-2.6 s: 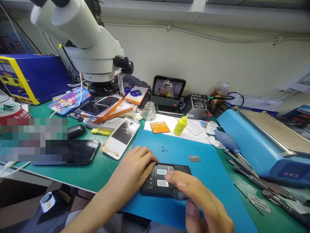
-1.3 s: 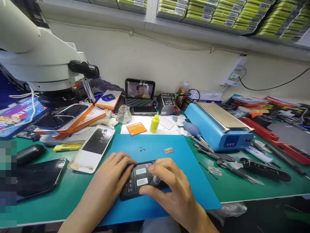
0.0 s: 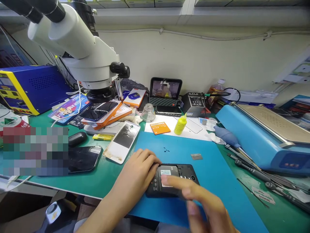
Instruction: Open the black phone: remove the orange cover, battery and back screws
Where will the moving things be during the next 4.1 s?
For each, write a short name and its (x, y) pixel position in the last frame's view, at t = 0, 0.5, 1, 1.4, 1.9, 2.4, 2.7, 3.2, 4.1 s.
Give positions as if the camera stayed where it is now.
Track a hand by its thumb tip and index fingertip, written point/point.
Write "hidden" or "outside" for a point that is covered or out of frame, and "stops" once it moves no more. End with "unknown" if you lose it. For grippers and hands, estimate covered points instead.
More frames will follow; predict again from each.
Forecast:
black phone with open back: (171, 180) (171, 181) (171, 180) (173, 181) (171, 177) (170, 177) (173, 178) (176, 178) (180, 181)
gray precision screwdriver: (186, 196) (183, 191) (189, 194) (188, 192) (187, 192) (187, 193) (188, 193) (191, 191) (211, 179)
left hand: (156, 163)/(159, 166) (156, 164)/(160, 167) (157, 201)/(164, 162) (158, 197)/(167, 162) (160, 195)/(165, 159) (159, 196)/(164, 156) (163, 190)/(165, 180) (171, 191)/(172, 191) (159, 146)/(161, 146)
right hand: (187, 201)/(179, 194) (183, 195)/(179, 190) (184, 186)/(183, 186) (185, 189)/(181, 184) (185, 186)/(180, 182) (190, 196)/(182, 188) (194, 197)/(184, 182) (187, 188)/(186, 173) (204, 176)/(216, 159)

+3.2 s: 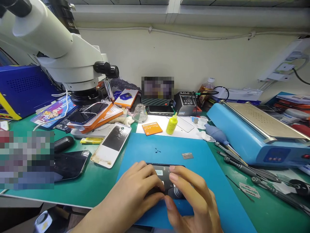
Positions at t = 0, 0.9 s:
gray precision screwdriver: (176, 192) (197, 179)
left hand: (160, 192)/(161, 192) (150, 147)/(152, 146)
right hand: (174, 189)/(171, 174) (191, 176)/(202, 158)

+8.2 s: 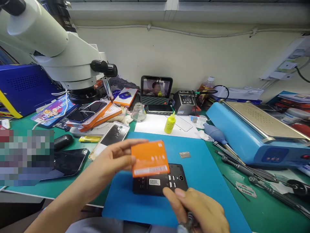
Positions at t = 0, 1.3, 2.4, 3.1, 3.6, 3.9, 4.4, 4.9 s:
black phone with open back: (160, 181) (160, 181) (155, 171) (155, 168) (158, 170) (160, 172) stops
gray precision screwdriver: hidden (213, 163) (158, 172) (147, 181) (149, 180) (152, 177) stops
orange phone battery: (150, 159) (148, 135) stops
left hand: (142, 154)/(146, 140) (132, 163)/(142, 156) (145, 190)/(146, 154) (142, 184)/(146, 155) (140, 183)/(147, 157) (143, 187)/(147, 157) (143, 187)/(147, 157) (142, 186)/(139, 175)

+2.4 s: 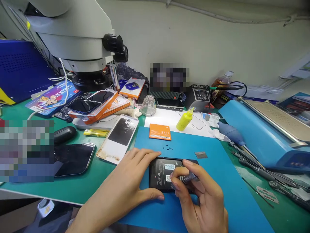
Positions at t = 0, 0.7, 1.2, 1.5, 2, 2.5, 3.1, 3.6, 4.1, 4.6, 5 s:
black phone with open back: (172, 173) (171, 170) (174, 171) (176, 174) (174, 174) (175, 174) (175, 175) (175, 174) (179, 172) stops
gray precision screwdriver: (185, 179) (175, 190) (179, 190) (181, 186) (181, 187) (182, 189) (183, 188) (193, 175) (178, 187) (165, 186) hidden
left hand: (162, 194)/(163, 155) (157, 187)/(163, 156) (156, 185)/(164, 157) (159, 190)/(164, 157) (160, 190)/(164, 158) (160, 191)/(157, 179) (157, 188)/(154, 185) (157, 183)/(160, 183) (147, 160)/(149, 167) (146, 156)/(144, 167) (154, 145)/(154, 148)
right hand: (176, 178)/(185, 161) (166, 182)/(166, 181) (170, 182)/(169, 180) (178, 189)/(174, 172) (180, 186)/(174, 174) (181, 188)/(177, 174) (179, 187)/(178, 169) (185, 173)/(194, 155) (172, 190)/(180, 174) (158, 191)/(158, 175) (155, 193)/(143, 187)

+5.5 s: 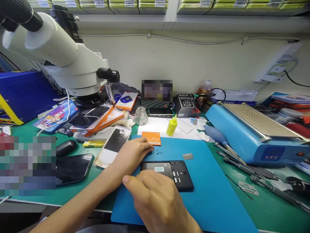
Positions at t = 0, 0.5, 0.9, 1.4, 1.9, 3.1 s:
black phone with open back: (168, 173) (168, 173) (168, 173) (168, 173) (162, 178) (165, 174)
gray precision screwdriver: hidden hidden (144, 185) (143, 186) (159, 172) (149, 166)
left hand: (154, 151)/(152, 148) (134, 163)/(138, 163) (136, 168)/(140, 169) (138, 171)/(137, 178) (140, 179)/(144, 183) (125, 157)/(126, 174)
right hand: (139, 189)/(126, 180) (142, 190)/(132, 178) (152, 188)/(138, 169) (149, 186)/(138, 170) (156, 177)/(160, 158) (150, 169)/(149, 150)

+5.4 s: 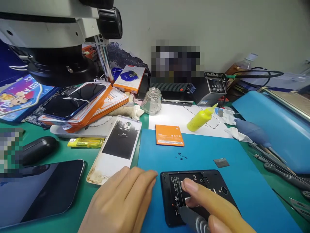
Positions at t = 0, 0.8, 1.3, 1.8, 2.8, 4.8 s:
black phone with open back: (196, 193) (196, 197) (197, 199) (199, 200) (213, 210) outside
gray precision screwdriver: hidden hidden (213, 216) (210, 212) outside (257, 177)
left hand: (147, 187)/(155, 177) (168, 208)/(171, 198) (168, 205)/(172, 201) (170, 206)/(172, 201) (175, 181)/(170, 178) outside/(168, 218)

